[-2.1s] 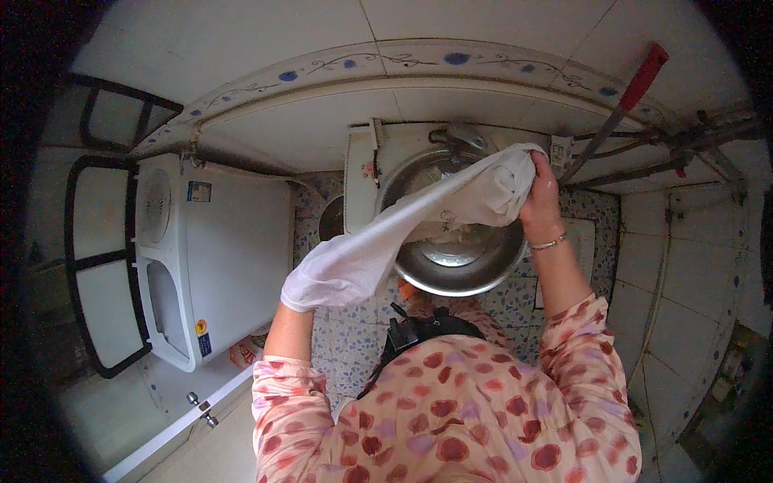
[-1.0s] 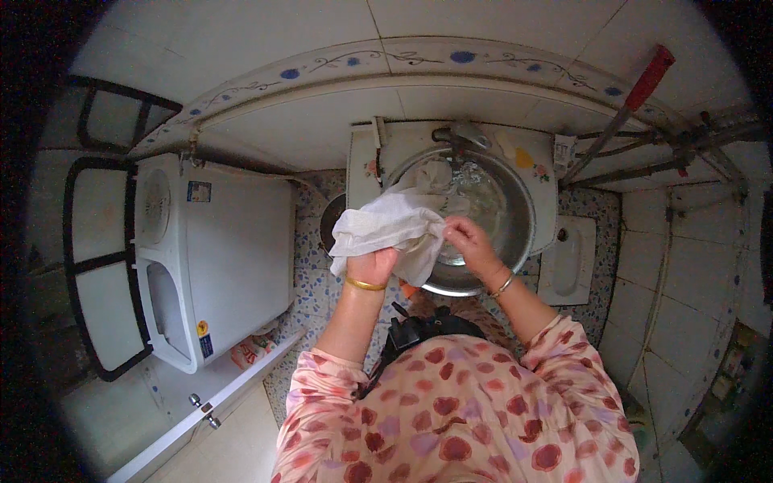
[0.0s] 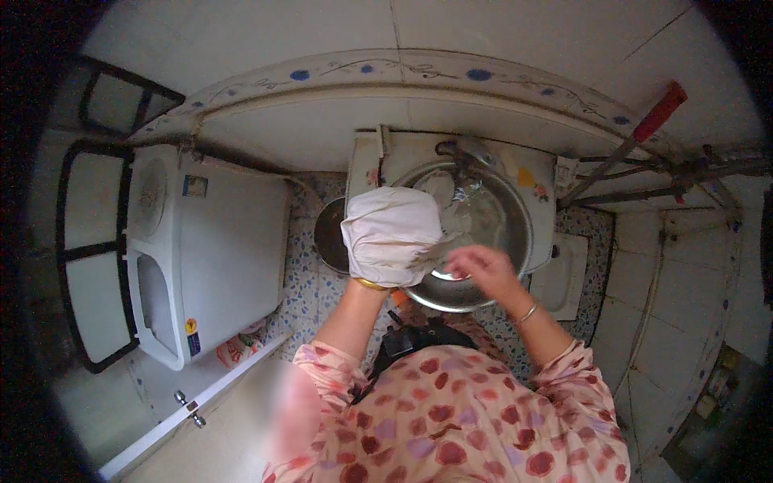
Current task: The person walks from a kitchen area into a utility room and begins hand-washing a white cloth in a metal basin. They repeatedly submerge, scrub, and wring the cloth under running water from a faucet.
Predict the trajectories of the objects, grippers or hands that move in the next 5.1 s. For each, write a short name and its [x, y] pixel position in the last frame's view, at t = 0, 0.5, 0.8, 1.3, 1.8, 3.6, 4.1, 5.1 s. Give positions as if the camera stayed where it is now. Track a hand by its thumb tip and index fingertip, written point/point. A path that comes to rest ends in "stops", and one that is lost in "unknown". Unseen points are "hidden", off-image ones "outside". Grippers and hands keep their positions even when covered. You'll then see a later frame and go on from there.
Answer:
white cloth garment: [396, 234] [415, 227] [403, 231] [394, 232] [391, 216] [379, 257] [376, 255] [413, 217]
left hand: [423, 234]/[423, 216] [385, 212]/[395, 199] [359, 214]/[385, 211] [414, 238]/[412, 205] [370, 223]/[385, 198] [350, 244]/[379, 224] [357, 237]/[391, 220] [421, 228]/[406, 200]
right hand: [459, 262]/[450, 258] [539, 197]/[542, 190] [521, 183]/[527, 177] [527, 189]/[529, 183] [393, 258]/[379, 239] [423, 188]/[421, 180] [391, 237]/[389, 217] [524, 179]/[522, 179]

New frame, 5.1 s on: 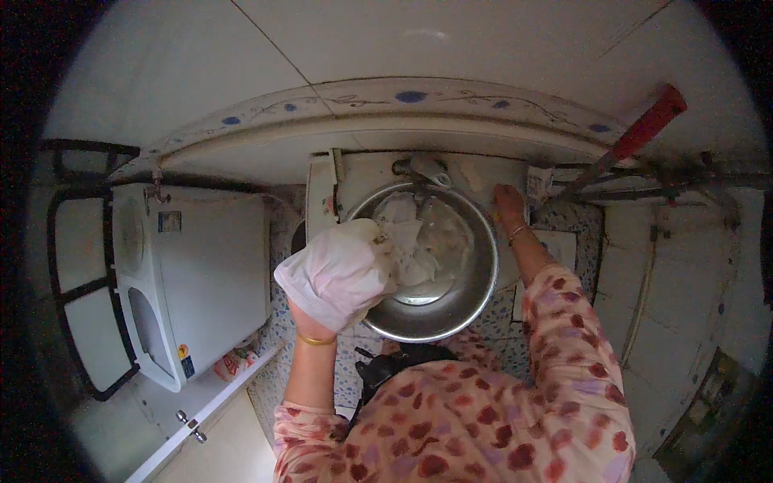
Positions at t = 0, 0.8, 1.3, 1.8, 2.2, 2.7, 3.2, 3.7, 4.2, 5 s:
white cloth garment: [347, 268] [334, 293] [346, 297] [346, 301] [331, 279] [355, 284] [359, 277] [351, 276] [338, 271] [407, 256]
left hand: [355, 279]/[339, 250] [293, 295]/[320, 267] [275, 289]/[300, 279] [307, 306]/[305, 288] [306, 251]/[320, 248] [331, 242]/[351, 250] [313, 248]/[340, 256] [306, 264]/[307, 243] [330, 243]/[336, 245] [334, 243]/[354, 248]
right hand: [491, 187]/[490, 187] [468, 199]/[461, 187] [399, 256]/[383, 253] [373, 285]/[377, 276] [345, 297]/[345, 290] [352, 268]/[357, 258] [371, 240]/[372, 235] [389, 266]/[390, 252] [345, 291]/[349, 284] [345, 279]/[348, 273]

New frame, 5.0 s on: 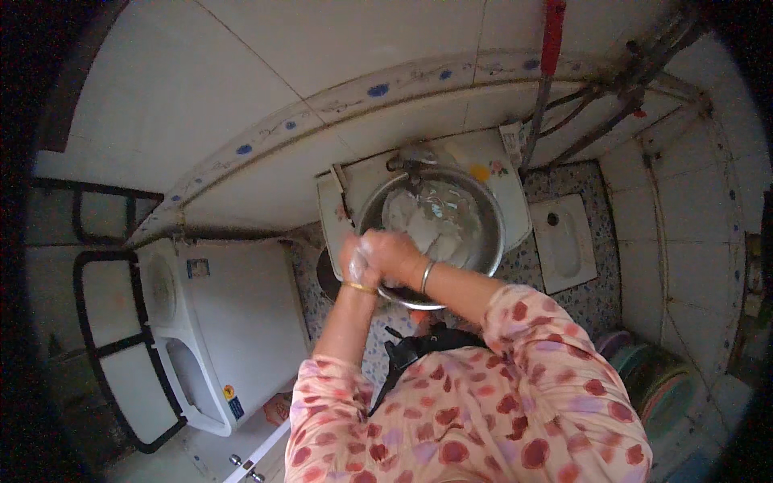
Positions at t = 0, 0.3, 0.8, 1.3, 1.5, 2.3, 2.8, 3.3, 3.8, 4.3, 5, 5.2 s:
white cloth garment: [417, 226] [388, 248] [395, 247] [386, 259] [388, 254] [382, 233] [392, 238] [402, 244] [390, 256] [390, 251] [384, 235] [391, 234]
left hand: [351, 232]/[368, 230] [354, 240]/[369, 238] [340, 241]/[351, 244] [358, 233]/[369, 242] [350, 230]/[367, 239] [312, 234]/[325, 230] [343, 255]/[339, 245] [348, 234]/[364, 234] [363, 230]/[374, 244] [380, 252]/[374, 247] [309, 247]/[315, 248] [297, 251]/[301, 251]
right hand: [366, 258]/[368, 253] [393, 204]/[392, 213] [355, 279]/[355, 271] [379, 247]/[379, 240] [387, 226]/[382, 218] [424, 189]/[421, 183] [425, 200]/[418, 204] [355, 285]/[358, 281] [377, 248]/[383, 245] [378, 226]/[376, 224] [445, 193]/[439, 193] [452, 189]/[450, 182]

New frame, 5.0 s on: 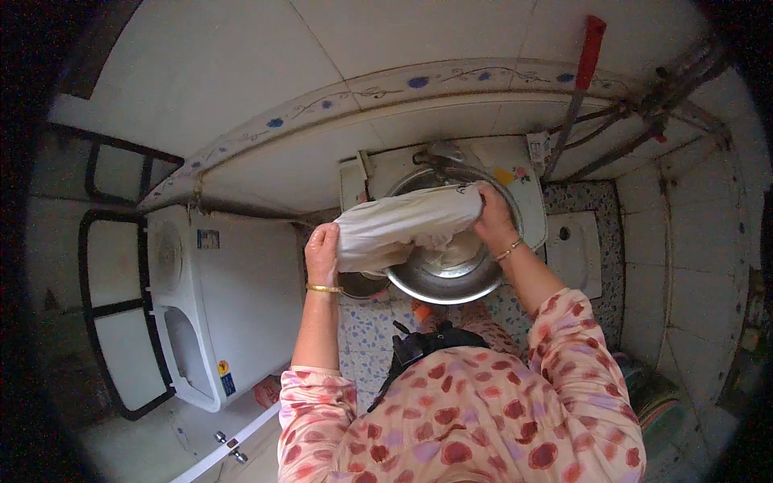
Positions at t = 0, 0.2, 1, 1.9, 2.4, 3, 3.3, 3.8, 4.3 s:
white cloth garment: [408, 225] [416, 224] [424, 232] [416, 248] [421, 231] [429, 241] [416, 248] [393, 225] [381, 242]
left hand: [333, 225]/[338, 227] [320, 228]/[323, 229] [375, 227]/[385, 221] [382, 213]/[391, 229] [378, 221]/[385, 216] [370, 219]/[378, 234] [382, 219]/[389, 232] [364, 220]/[373, 213] [401, 238]/[394, 215]
right hand: [472, 192]/[466, 191] [481, 189]/[480, 182] [450, 208]/[446, 202] [416, 226]/[417, 221] [434, 213]/[437, 210] [384, 263]/[387, 259] [410, 223]/[417, 223] [410, 262]/[409, 254] [435, 230]/[431, 221]

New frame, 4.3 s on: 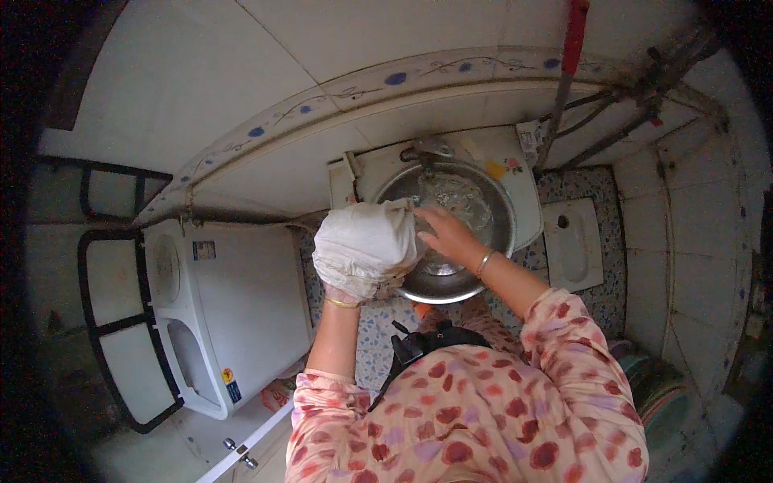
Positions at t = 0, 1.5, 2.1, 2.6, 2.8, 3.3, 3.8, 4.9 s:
white cloth garment: [367, 246] [451, 218] [438, 219] [413, 237] [431, 233] [403, 247] [433, 230] [390, 245]
left hand: [388, 241]/[379, 218] [415, 241]/[408, 221] [373, 216]/[382, 215] [358, 218]/[364, 215] [398, 241]/[391, 234] [378, 214]/[397, 214] [378, 218]/[390, 223] [374, 211]/[389, 206]
right hand: [424, 230]/[419, 220] [490, 164]/[477, 159] [505, 164]/[498, 157] [458, 226]/[454, 221] [456, 193]/[444, 197] [392, 236]/[399, 236] [385, 251]/[390, 245] [377, 234]/[385, 228]

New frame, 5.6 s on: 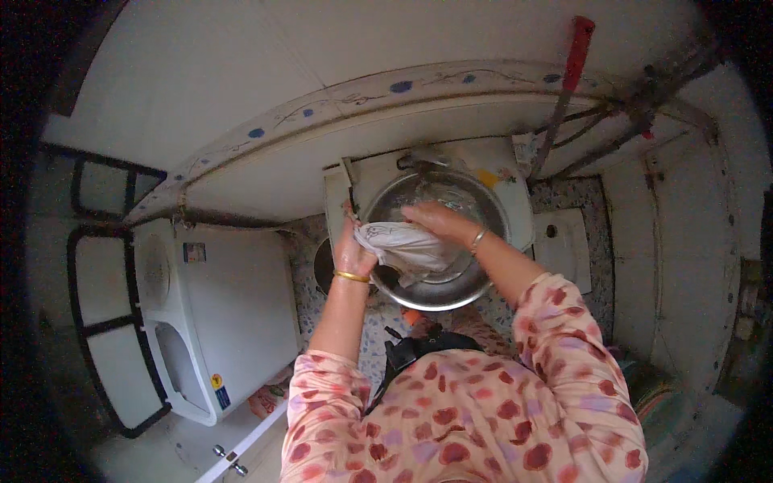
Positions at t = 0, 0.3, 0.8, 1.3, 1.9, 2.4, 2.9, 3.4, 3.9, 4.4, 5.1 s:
white cloth garment: [405, 248] [410, 234] [413, 230] [397, 244] [392, 239] [404, 240] [432, 235] [415, 240] [400, 249] [377, 251] [379, 250]
left hand: [353, 213]/[368, 214] [355, 229]/[368, 233] [388, 248]/[387, 251] [357, 243]/[366, 240] [333, 245]/[331, 231] [360, 240]/[362, 237] [357, 223]/[374, 220] [352, 233]/[359, 243] [375, 238]/[382, 232] [330, 240]/[337, 234] [325, 251]/[332, 245]
right hand: [404, 217]/[409, 225] [424, 198]/[412, 196] [423, 182]/[407, 173] [445, 193]/[448, 177] [439, 207]/[432, 203] [433, 198]/[426, 198] [368, 241]/[375, 238] [365, 266]/[363, 259] [398, 212]/[396, 225] [419, 239]/[420, 243] [415, 234]/[404, 232]

